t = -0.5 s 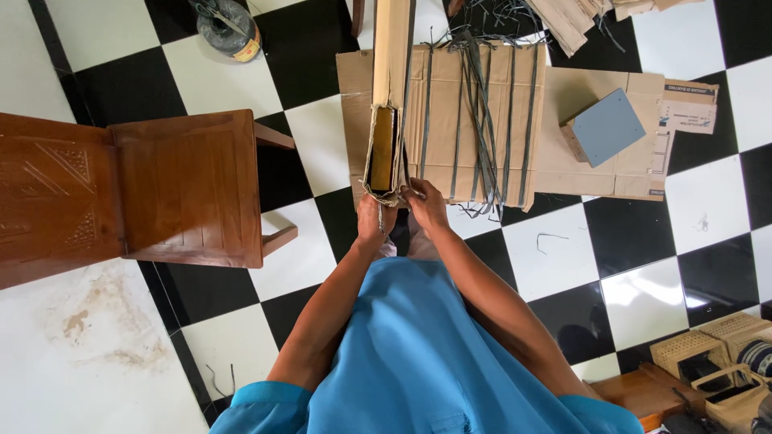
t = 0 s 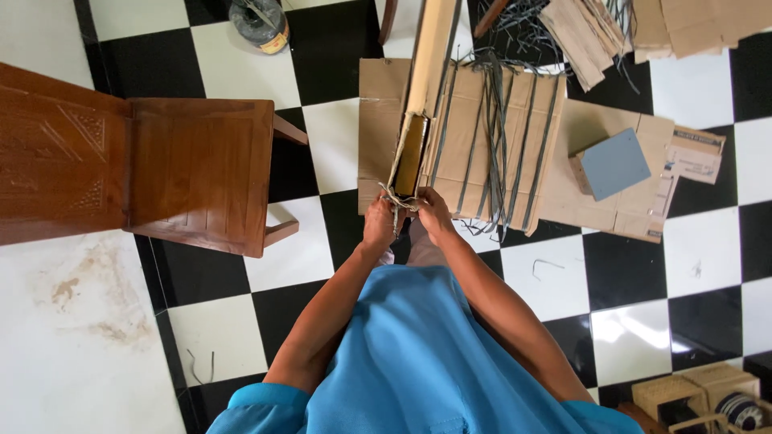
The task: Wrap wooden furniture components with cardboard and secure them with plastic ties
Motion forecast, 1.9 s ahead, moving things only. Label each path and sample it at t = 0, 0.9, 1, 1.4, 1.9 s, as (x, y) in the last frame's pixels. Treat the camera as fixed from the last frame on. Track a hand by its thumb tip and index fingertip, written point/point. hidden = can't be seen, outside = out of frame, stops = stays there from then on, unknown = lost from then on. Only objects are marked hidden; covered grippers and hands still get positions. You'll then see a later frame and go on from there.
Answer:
knotted gray plastic tie: (397, 204) (385, 228) stops
left hand: (407, 209)/(394, 197) (392, 263)/(381, 239) (381, 265)/(373, 250) (349, 288)/(344, 279) (346, 282)/(343, 274)
right hand: (414, 202)/(414, 195) (414, 242)/(417, 239) (417, 253)/(421, 250) (432, 273)/(434, 270) (441, 294)/(441, 290)

